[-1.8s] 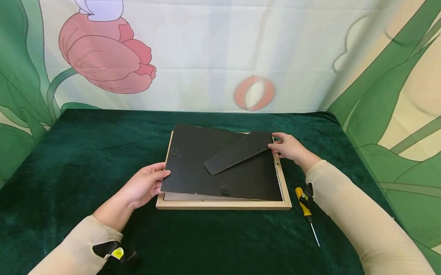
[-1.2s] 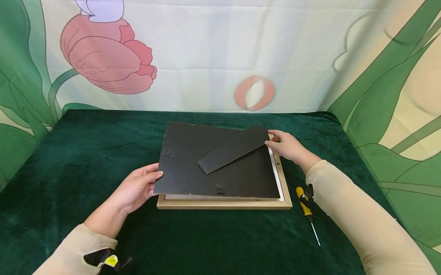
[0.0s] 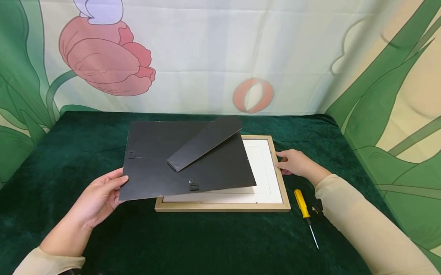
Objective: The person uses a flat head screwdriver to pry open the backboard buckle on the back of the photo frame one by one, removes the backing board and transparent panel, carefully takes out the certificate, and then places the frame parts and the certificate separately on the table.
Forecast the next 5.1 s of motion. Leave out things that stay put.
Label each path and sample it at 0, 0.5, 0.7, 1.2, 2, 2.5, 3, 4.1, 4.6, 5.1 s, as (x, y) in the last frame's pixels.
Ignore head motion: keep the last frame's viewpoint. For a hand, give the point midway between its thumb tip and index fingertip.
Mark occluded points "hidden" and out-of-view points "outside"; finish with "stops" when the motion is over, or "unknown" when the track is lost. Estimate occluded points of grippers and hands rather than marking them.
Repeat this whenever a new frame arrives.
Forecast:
black backing board with stand: (185, 157) (165, 154) (156, 153) (133, 154) (100, 153) (86, 151) (72, 149) hidden hidden (74, 146)
left hand: (138, 169) (118, 171) (109, 172) (87, 176) (66, 179) (61, 181) (54, 179) unknown

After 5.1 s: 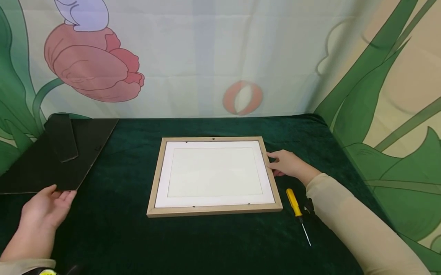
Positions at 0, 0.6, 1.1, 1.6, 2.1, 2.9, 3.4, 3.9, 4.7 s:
white mat border: (215, 201) (215, 201) (215, 201) (215, 201) (215, 201) (214, 200) (213, 199) (213, 196) (214, 191)
left hand: (65, 181) (57, 185) (97, 165) (143, 175) (157, 182) (168, 199) (166, 201) (171, 192) (173, 197)

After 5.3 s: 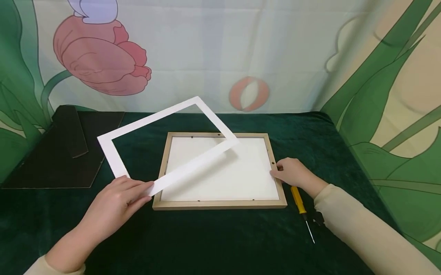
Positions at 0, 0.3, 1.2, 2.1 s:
white mat border: (189, 167) (166, 151) (171, 146) (112, 153)
red-bordered paper certificate: (222, 172) (222, 172) (237, 164) (235, 164)
wooden photo frame: (219, 170) (219, 170) (237, 166) (235, 167)
left hand: (160, 188) (151, 181) (166, 169) (174, 181)
right hand: (269, 170) (270, 168) (285, 167) (283, 166)

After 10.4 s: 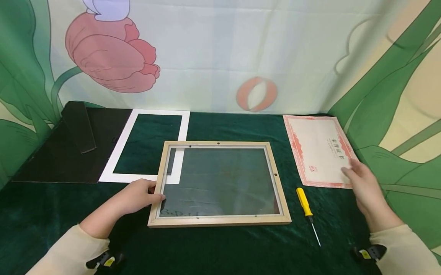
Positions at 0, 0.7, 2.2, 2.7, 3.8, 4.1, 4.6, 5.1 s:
transparent panel: (218, 180) (219, 175) (219, 176) (220, 176) (246, 175) (258, 166) (264, 149) (270, 147)
wooden photo frame: (218, 182) (219, 177) (220, 178) (220, 179) (222, 184) (221, 185) (215, 188) (195, 191)
left hand: (169, 189) (166, 175) (171, 173) (171, 175) (168, 180) (168, 181) (160, 182) (141, 186)
right hand: (326, 162) (272, 182) (276, 180) (275, 179) (298, 177) (309, 176) (310, 170) (308, 169)

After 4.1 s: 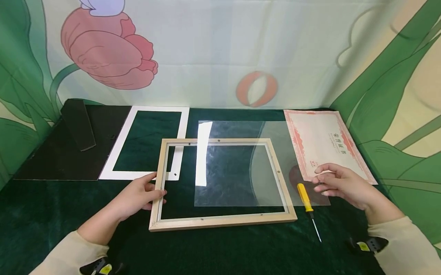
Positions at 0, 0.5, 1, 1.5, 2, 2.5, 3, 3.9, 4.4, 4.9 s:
transparent panel: (258, 163) (264, 145) (270, 143) (269, 143) (270, 144) (262, 144) (256, 144) stops
wooden photo frame: (220, 182) (214, 184) (194, 188) (171, 189) (163, 179) (170, 179) (163, 177) (200, 175) (214, 173) (225, 176)
left hand: (167, 178) (159, 180) (140, 184) (118, 188) (110, 185) (115, 183) (110, 183) (144, 175) (161, 170) (174, 171)
right hand: (309, 173) (311, 166) (309, 165) (303, 169) (291, 169) (275, 168) (255, 173) (261, 174) (286, 170) (280, 183)

